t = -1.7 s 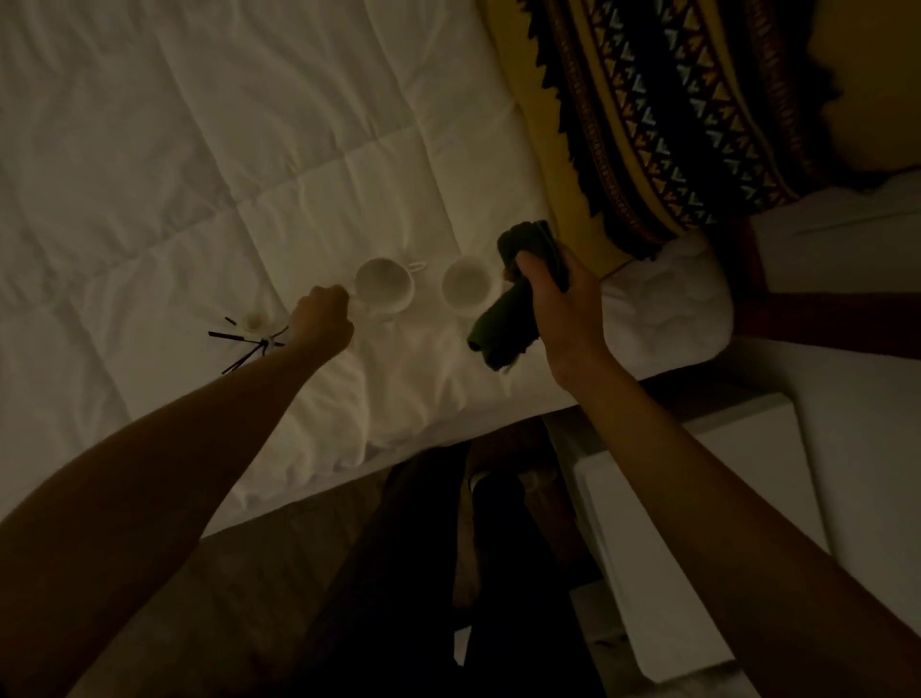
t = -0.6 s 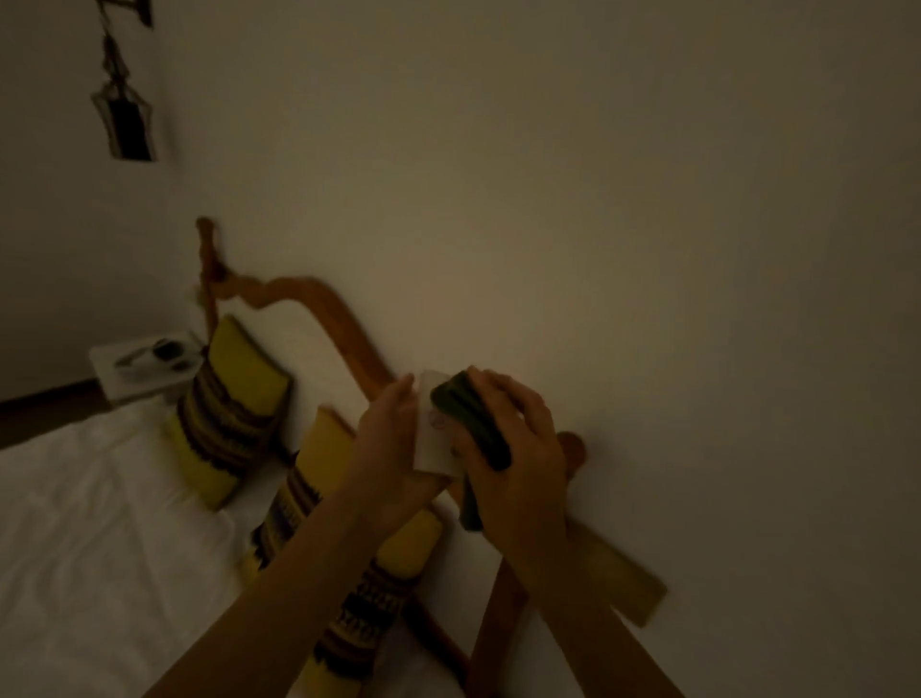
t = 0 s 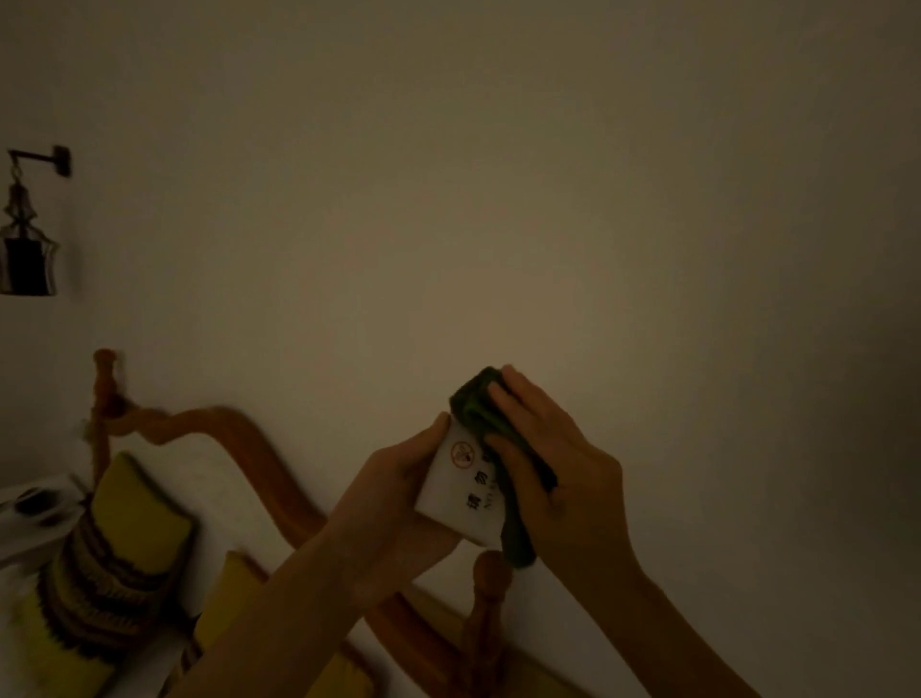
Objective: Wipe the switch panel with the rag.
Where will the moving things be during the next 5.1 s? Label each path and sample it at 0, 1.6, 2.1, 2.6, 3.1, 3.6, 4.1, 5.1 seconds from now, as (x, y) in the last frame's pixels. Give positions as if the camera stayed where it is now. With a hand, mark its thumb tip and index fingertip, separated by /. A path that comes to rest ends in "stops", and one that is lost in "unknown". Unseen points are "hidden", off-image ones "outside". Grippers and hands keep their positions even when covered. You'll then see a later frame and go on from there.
dark green rag: (504, 443) (472, 487) (421, 516) (430, 517) (456, 531) (475, 511) (463, 541) (408, 637)
small white no-smoking sign panel: (466, 485) (456, 430) (431, 471) (407, 510) (402, 496) (402, 497) (401, 516) (401, 471)
left hand: (440, 425)/(498, 432) (457, 432)/(485, 418) unknown
right hand: (499, 435)/(500, 384) (483, 412)/(480, 377) (426, 507)/(415, 446) (423, 506)/(437, 444) (436, 480)/(422, 421) (462, 449)/(455, 407) (459, 481)/(443, 474) (402, 577)/(427, 519)

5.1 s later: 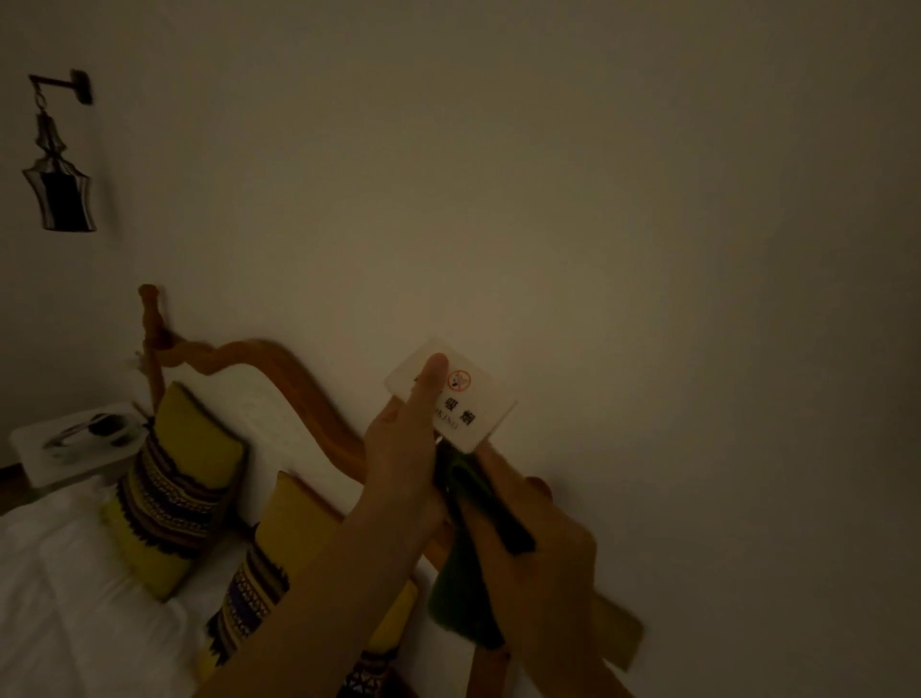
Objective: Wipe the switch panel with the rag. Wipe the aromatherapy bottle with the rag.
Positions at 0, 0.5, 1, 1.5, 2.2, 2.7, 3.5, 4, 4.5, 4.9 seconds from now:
dark green rag: (468, 547) (466, 507) (374, 533) (239, 556) (191, 585) outside outside outside outside outside
small white no-smoking sign panel: (452, 394) (399, 395) (311, 415) (181, 401) (202, 418) outside outside outside stops
left hand: (440, 361)/(443, 372) (389, 365)/(386, 363) (269, 382)/(316, 383) (142, 363)/(170, 333) (176, 384)/(197, 347) outside outside outside outside outside
right hand: (460, 493)/(483, 440) (465, 448)/(482, 401) (360, 481)/(363, 439) (216, 513)/(221, 445) (175, 523)/(192, 460) (177, 665)/(183, 634) outside outside outside outside

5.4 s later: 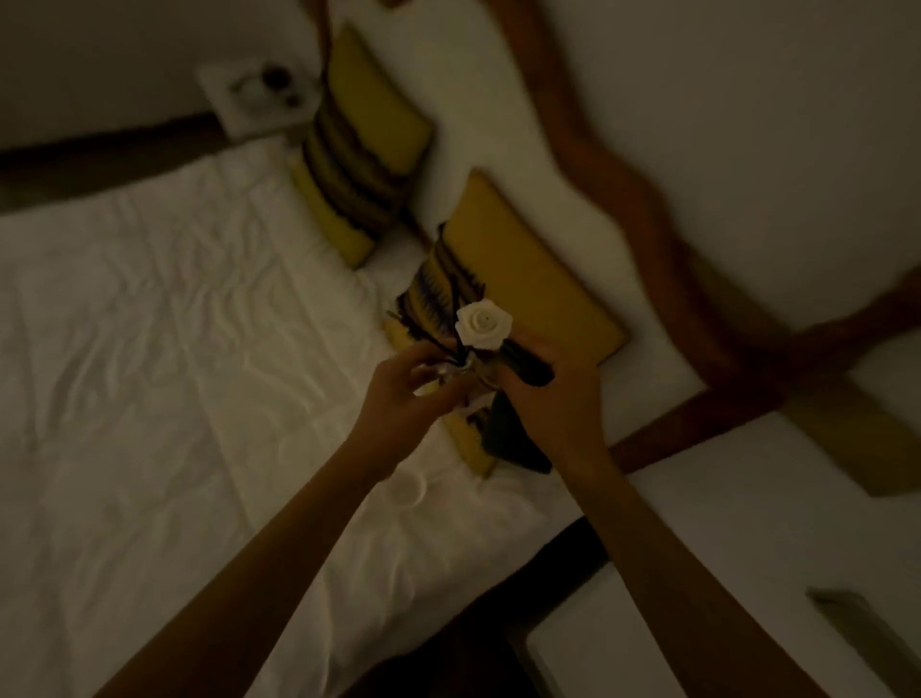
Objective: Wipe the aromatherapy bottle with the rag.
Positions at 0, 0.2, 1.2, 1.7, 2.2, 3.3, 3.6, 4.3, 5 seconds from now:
dark green rag: (511, 425) (621, 391) outside outside outside outside outside outside outside
aromatherapy bottle with reeds and white flower: (460, 371) (612, 309) outside outside outside outside outside outside outside
left hand: (471, 377)/(465, 355) (610, 308)/(616, 273) outside outside outside outside outside outside outside
right hand: (490, 360)/(500, 323) (606, 348)/(640, 291) outside outside outside unknown

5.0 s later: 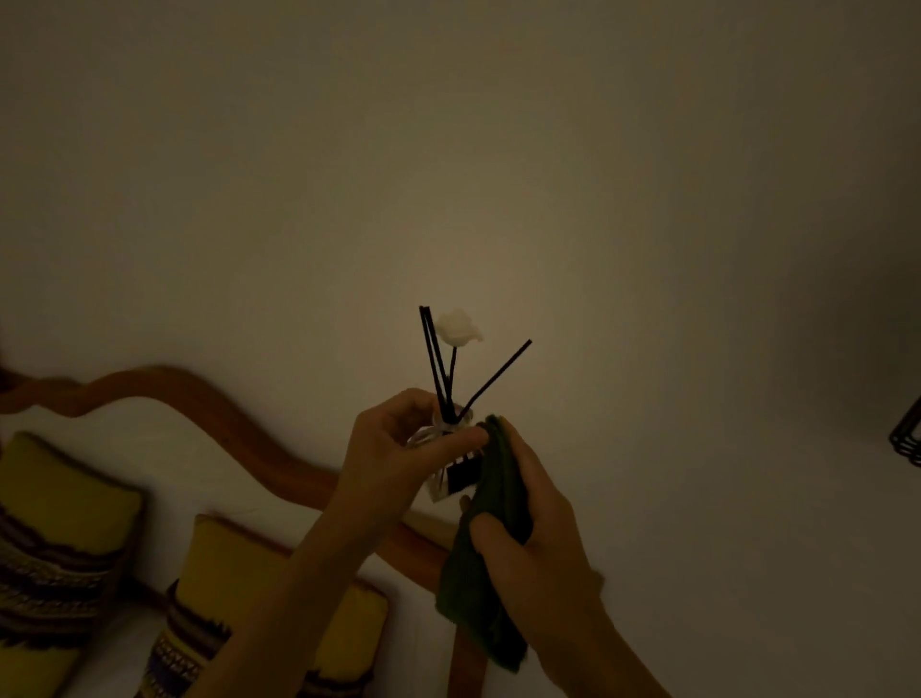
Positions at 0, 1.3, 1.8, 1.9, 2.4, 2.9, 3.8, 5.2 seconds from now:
dark green rag: (486, 540) hidden (452, 591) (432, 600) (500, 525) (462, 510) (457, 560) outside
aromatherapy bottle with reeds and white flower: (453, 449) (444, 460) (441, 463) (448, 461) (461, 463) (426, 450) (412, 501) outside
left hand: (477, 435)/(463, 417) (462, 443)/(452, 435) (451, 431)/(444, 442) (461, 427)/(453, 439) (466, 427)/(461, 442) (424, 420)/(429, 438) (405, 471)/(405, 478) outside

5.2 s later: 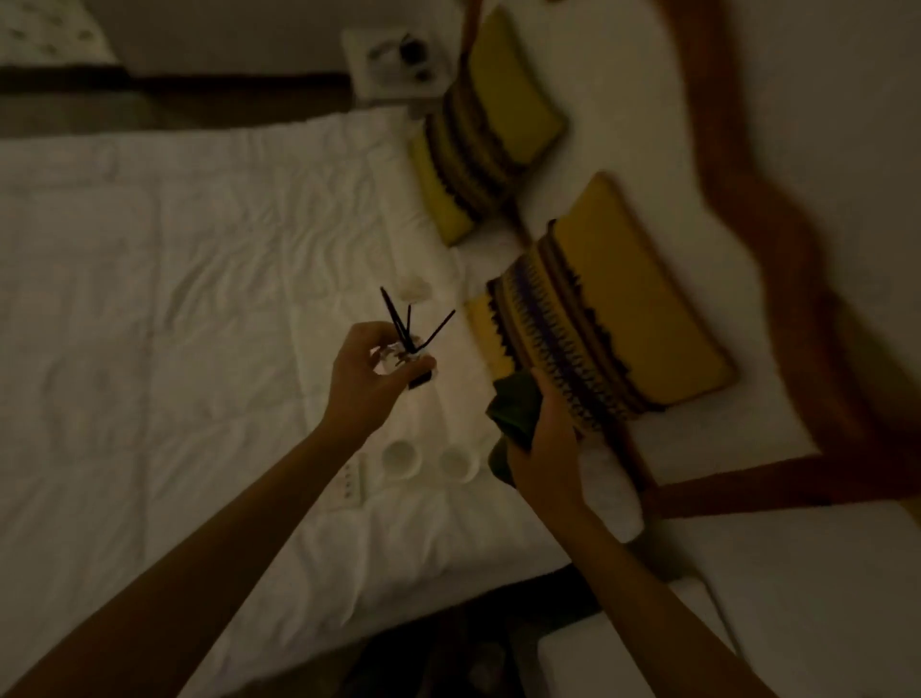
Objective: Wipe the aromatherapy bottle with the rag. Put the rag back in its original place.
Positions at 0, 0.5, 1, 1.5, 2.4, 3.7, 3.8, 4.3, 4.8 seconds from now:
dark green rag: (514, 420) (406, 509) (382, 486) outside hidden hidden hidden hidden hidden
aromatherapy bottle with reeds and white flower: (409, 357) (288, 497) (296, 505) stops
left hand: (430, 361)/(414, 337) (300, 501)/(285, 495) (297, 532)/(240, 515) outside unknown
right hand: (503, 429)/(531, 375) (395, 514)/(408, 466) (372, 483)/(381, 441) (127, 666)/(102, 692) unknown

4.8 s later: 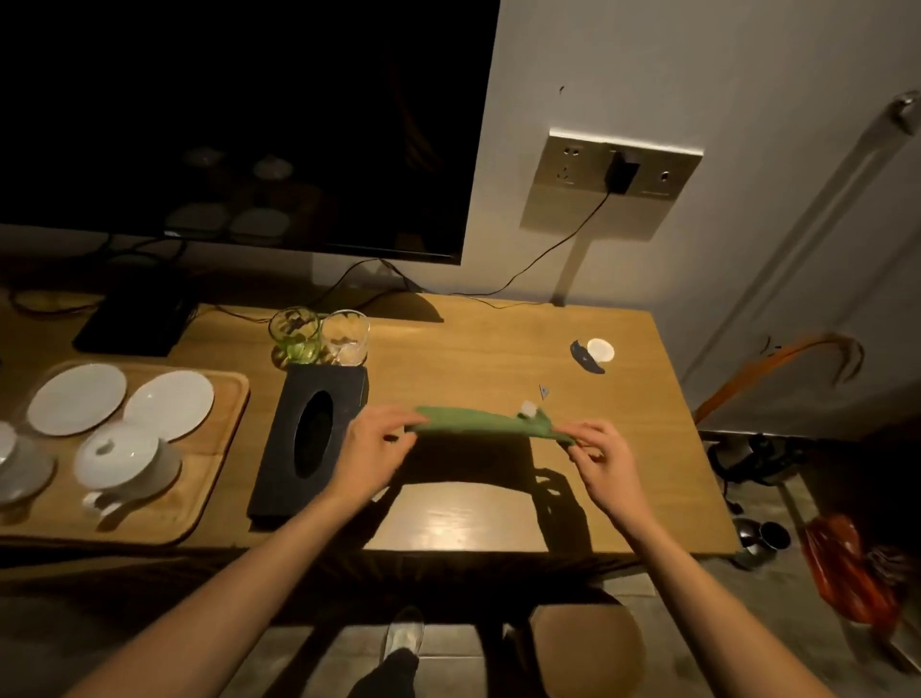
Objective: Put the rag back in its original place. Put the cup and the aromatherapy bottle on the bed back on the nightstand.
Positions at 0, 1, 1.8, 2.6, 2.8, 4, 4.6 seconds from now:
dark green rag: (482, 423) (480, 470) hidden hidden hidden hidden hidden
left hand: (409, 438)/(425, 421) (592, 567)/(632, 519) unknown
right hand: (567, 446)/(553, 430) (705, 641)/(762, 610) unknown

